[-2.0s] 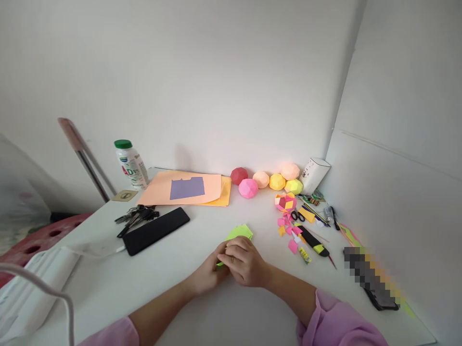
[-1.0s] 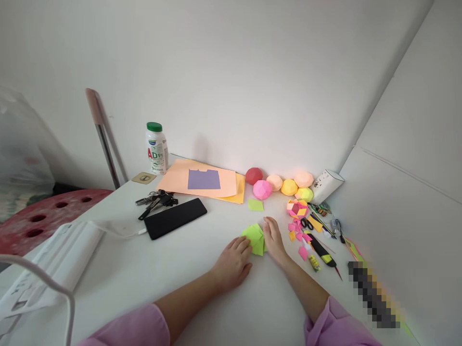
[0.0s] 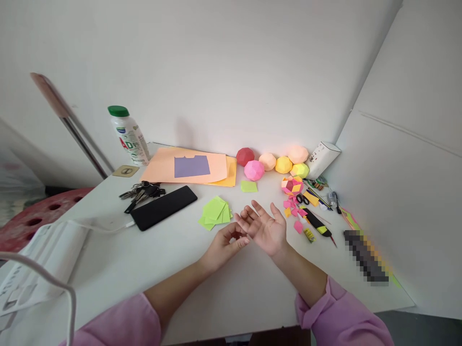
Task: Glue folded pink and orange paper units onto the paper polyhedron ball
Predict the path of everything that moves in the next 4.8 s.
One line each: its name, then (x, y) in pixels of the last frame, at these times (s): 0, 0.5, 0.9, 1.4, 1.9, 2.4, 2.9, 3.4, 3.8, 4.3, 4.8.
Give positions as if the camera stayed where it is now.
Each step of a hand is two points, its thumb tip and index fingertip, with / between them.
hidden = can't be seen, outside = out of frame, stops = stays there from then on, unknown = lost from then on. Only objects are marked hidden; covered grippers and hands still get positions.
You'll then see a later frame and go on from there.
pink and orange open paper polyhedron ball: (292, 185) (292, 185) (294, 188) (276, 187) (243, 226) (253, 237) (251, 233) (254, 234) (259, 234) (266, 242) (268, 250)
left hand: (250, 237)/(247, 237) (249, 233)/(245, 247) (248, 235)/(239, 253) (238, 222)/(245, 219) (226, 208)/(248, 215) (252, 253)/(242, 214) (249, 256)/(240, 216) (247, 258)/(243, 219) (250, 257)/(248, 220) (252, 264)/(260, 233) (254, 264)/(265, 247)
right hand: (269, 202)/(254, 204) (257, 208)/(244, 218) (289, 191)/(292, 183) (290, 186)/(280, 188) (260, 228)/(254, 222) (266, 258)/(257, 216) (268, 241)/(263, 221) (288, 219)/(290, 217) (287, 219)/(284, 218) (285, 222)/(275, 219) (282, 223)/(276, 222)

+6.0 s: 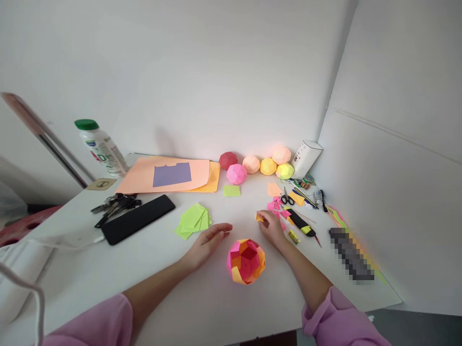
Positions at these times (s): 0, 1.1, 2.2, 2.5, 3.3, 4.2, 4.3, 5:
folded orange paper unit: (260, 218) (244, 219) (240, 215) (238, 215) (238, 216) (240, 219) stops
small glue bottle: (292, 235) (290, 221) (296, 192) (273, 199) (259, 204) (268, 196) (270, 194) (256, 211)
folded pink paper unit: hidden hidden hidden (261, 209) (247, 214) (249, 219) (249, 219) hidden
left hand: (225, 232)/(230, 229) (243, 214)/(240, 218) (240, 212)/(239, 213) (239, 211)/(238, 213) (240, 213)/(239, 214) stops
right hand: (261, 221)/(256, 214) (284, 218)/(282, 213) (287, 190)/(298, 192) (269, 194)/(279, 197) (254, 202)/(264, 202) (266, 191)/(273, 194) (273, 184)/(278, 190) (257, 195)/(255, 203)

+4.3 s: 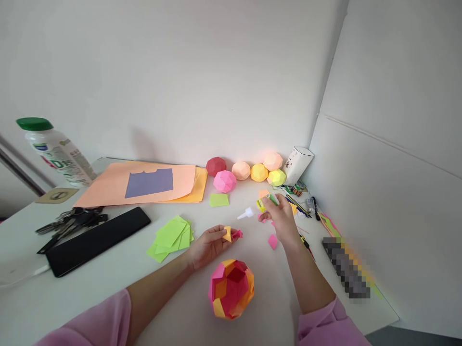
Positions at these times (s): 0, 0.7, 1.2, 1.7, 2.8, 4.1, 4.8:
small glue bottle: (260, 206) (245, 224) (257, 218) (254, 211) (246, 214) (249, 221) (249, 223)
left hand: (229, 231)/(227, 232) (228, 230)/(227, 232) (229, 231)/(227, 233) (232, 236)/(235, 237) (230, 233)/(231, 238) (227, 230)/(227, 236) (227, 229)/(227, 234)
right hand: (263, 196)/(268, 201) (246, 206)/(244, 216) (257, 202)/(260, 209) (254, 202)/(262, 206) (245, 207)/(255, 211) (257, 224)/(256, 214) (260, 230)/(258, 227)

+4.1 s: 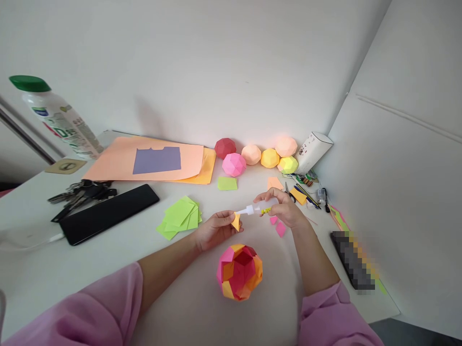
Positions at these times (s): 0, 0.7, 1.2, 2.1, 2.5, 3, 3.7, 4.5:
small glue bottle: (261, 209) (261, 210) (261, 212) (261, 216) (260, 216) (259, 217) stops
right hand: (269, 213)/(269, 202) (272, 219)/(271, 216) (271, 219)/(269, 221) (264, 224)/(253, 222) (263, 227)/(251, 223) (262, 226)/(249, 224) (262, 224)/(248, 226) (265, 224)/(249, 230)

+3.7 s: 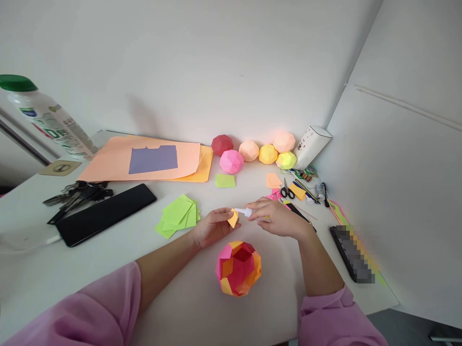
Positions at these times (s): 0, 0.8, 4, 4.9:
folded orange paper unit: (232, 218) (231, 218) (233, 210) (243, 234)
small glue bottle: (255, 213) (254, 215) (263, 219) (262, 214)
left hand: (235, 212)/(236, 215) (234, 212)/(232, 214) (233, 207)/(228, 211) (235, 247)/(238, 236)
right hand: (261, 220)/(246, 223) (264, 220)/(247, 226) outside (242, 240)/(245, 237)

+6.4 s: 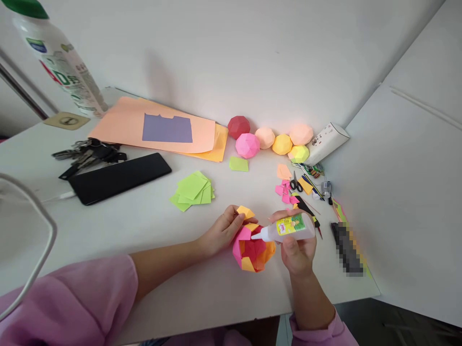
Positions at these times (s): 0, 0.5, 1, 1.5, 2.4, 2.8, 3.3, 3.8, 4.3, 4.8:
folded orange paper unit: (245, 212) (246, 214) (247, 215) (247, 214) (246, 215) (247, 215) (246, 216) (245, 214) (247, 216) (280, 222)
small glue bottle: (287, 228) (276, 231) (276, 231) (276, 231) (271, 224) (276, 223) (285, 219) (276, 200) (287, 197) (287, 197)
left hand: (249, 211)/(246, 218) (248, 215)/(247, 221) (249, 216)/(246, 221) (247, 215)/(246, 220) (248, 217)/(246, 221) (248, 216)/(247, 221) (248, 216)/(246, 222) (247, 216)/(246, 219) (243, 219)/(240, 223) (247, 248)/(255, 213)
right hand: (287, 238)/(288, 216) (274, 243)/(282, 221) (270, 245)/(284, 222) (270, 247)/(287, 223) (273, 233)/(279, 215) (283, 231)/(283, 215) (299, 221)/(293, 208) (271, 202)/(283, 206) (275, 212)/(276, 206) (285, 230)/(286, 228)

